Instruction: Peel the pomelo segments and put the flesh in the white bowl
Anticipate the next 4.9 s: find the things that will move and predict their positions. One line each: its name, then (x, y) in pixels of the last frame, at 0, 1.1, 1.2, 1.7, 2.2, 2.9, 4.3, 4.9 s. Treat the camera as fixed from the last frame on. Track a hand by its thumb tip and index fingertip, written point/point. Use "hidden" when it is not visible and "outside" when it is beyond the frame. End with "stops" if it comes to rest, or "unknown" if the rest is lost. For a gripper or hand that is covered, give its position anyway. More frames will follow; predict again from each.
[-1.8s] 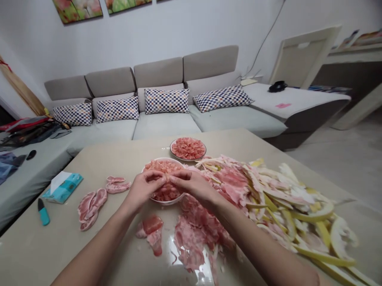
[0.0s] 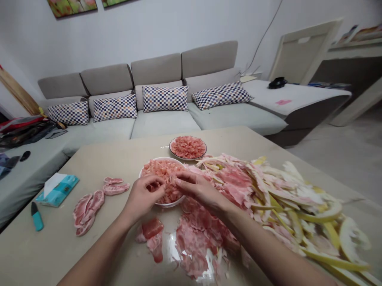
chunk of pink pomelo flesh: (171, 184) (172, 185) (172, 185) (173, 183) (171, 186) (169, 187) (169, 190) (180, 179)
left hand: (164, 186)/(168, 188) (166, 187)/(173, 184) (167, 187)/(172, 188) (158, 181)/(167, 180) (166, 187)/(169, 185) (164, 188)/(169, 188) (163, 190)/(168, 191) (181, 207)/(188, 209)
right hand: (172, 180)/(172, 180) (173, 183)/(170, 177) (173, 183)/(170, 176) (174, 182)/(174, 181) (172, 182)/(170, 183) (170, 186)/(169, 186) (168, 191)/(169, 198) (177, 178)/(170, 174)

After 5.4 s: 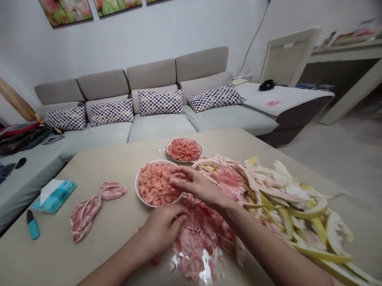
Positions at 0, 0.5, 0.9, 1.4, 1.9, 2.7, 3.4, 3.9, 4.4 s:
pink pomelo segment with loose membrane: (155, 261) (155, 261) (155, 261) (155, 261) (155, 261) (155, 261) (155, 261) (155, 261) (147, 237)
chunk of pink pomelo flesh: (175, 181) (172, 180) (165, 184) (164, 183) (163, 182) (166, 183) (154, 172) hidden hidden
left hand: (183, 216)/(193, 220) (172, 193)/(177, 200) (163, 185)/(162, 178) (162, 184)/(163, 181) (160, 183)/(162, 180) (162, 184)/(162, 181) (148, 174)/(150, 172) (140, 209)/(144, 208) (150, 240)/(148, 225)
right hand: (172, 180)/(168, 172) (170, 180)/(168, 170) (166, 187)/(159, 176) (167, 185)/(165, 184) (167, 182)/(163, 171) (167, 179)/(165, 183) (161, 173)/(156, 170) (169, 234)/(168, 238) (166, 189)/(159, 188)

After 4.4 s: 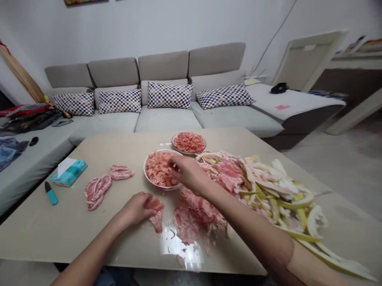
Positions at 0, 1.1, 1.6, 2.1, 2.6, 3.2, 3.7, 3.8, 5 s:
pink pomelo segment with loose membrane: (155, 209) (163, 190) (157, 175) (158, 159) (157, 158) (159, 159) (158, 158) (159, 157) (156, 155)
left hand: (156, 212)/(155, 201) (166, 198)/(160, 180) (155, 172)/(155, 169) (160, 154)/(153, 147) (162, 155)/(153, 150) (164, 156)/(160, 150) (165, 156)/(157, 149) (167, 157)/(159, 149) (164, 158)/(152, 149)
right hand: (175, 171)/(168, 170) (174, 189)/(172, 188) (165, 164)/(164, 171) (166, 161)/(167, 161) (169, 159)/(165, 158) (170, 162)/(168, 161) (174, 158)/(167, 153) (171, 156)/(166, 153) (166, 157)/(165, 155)

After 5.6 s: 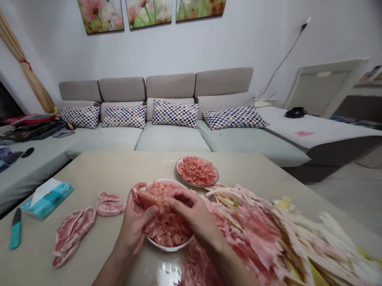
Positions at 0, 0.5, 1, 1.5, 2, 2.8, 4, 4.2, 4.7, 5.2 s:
pink pomelo segment with loose membrane: (150, 201) (151, 202) (146, 201) (152, 203) (149, 203) (150, 205) (152, 208) (151, 207) (152, 207) (155, 208)
left hand: (158, 204)/(145, 186) (159, 205)/(145, 187) (154, 201)/(142, 184) (162, 208)/(147, 184) (164, 209)/(144, 185) (164, 209)/(143, 187) (164, 212)/(147, 189) stops
right hand: (168, 198)/(167, 197) (168, 198)/(165, 198) (180, 193)/(174, 189) (173, 204)/(166, 197) (175, 208)/(166, 207) (194, 247)/(178, 256) (187, 229)/(175, 224) (185, 227)/(173, 222) (182, 210)/(173, 208) (177, 216)/(172, 221)

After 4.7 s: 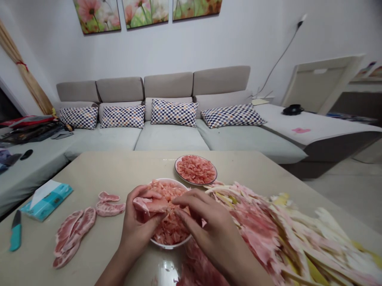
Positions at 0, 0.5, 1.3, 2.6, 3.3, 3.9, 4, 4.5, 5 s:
pink pomelo segment with loose membrane: (151, 206) (153, 207) (141, 200) (151, 202) (146, 198) (154, 203) (153, 202) (149, 200) (150, 200)
left hand: (164, 209)/(146, 188) (163, 212)/(148, 189) (157, 204)/(138, 182) (161, 209)/(152, 198) (156, 199)/(146, 189) (160, 207)/(154, 190) (160, 206)/(154, 190) (153, 200)/(146, 187) (158, 202)/(152, 194)
right hand: (180, 208)/(171, 206) (176, 213)/(170, 219) (197, 216)/(181, 213) (163, 210)/(161, 203) (176, 196)/(169, 187) (168, 203)/(164, 203) (168, 201)/(165, 203) (174, 197)/(167, 193) (166, 207)/(161, 201)

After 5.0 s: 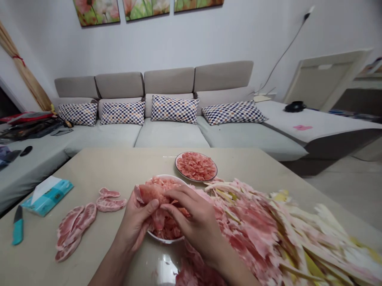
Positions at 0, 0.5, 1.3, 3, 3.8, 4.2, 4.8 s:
pink pomelo segment with loose membrane: (151, 196) (151, 196) (151, 199) (130, 266) (141, 266) stops
small piece of pink pomelo flesh: hidden hidden (174, 193) (176, 198) (161, 194) (163, 197) (159, 198)
left hand: (158, 198)/(152, 190) (159, 197)/(153, 189) (157, 196)/(154, 182) (131, 252)/(126, 248) (155, 205)/(164, 196) (154, 207)/(164, 200) (148, 201)/(157, 198)
right hand: (167, 203)/(162, 197) (164, 204)/(162, 195) (173, 190)/(168, 187) (178, 187)/(172, 185) (169, 191)/(161, 191) (169, 194)/(163, 194) (165, 200)/(159, 195)

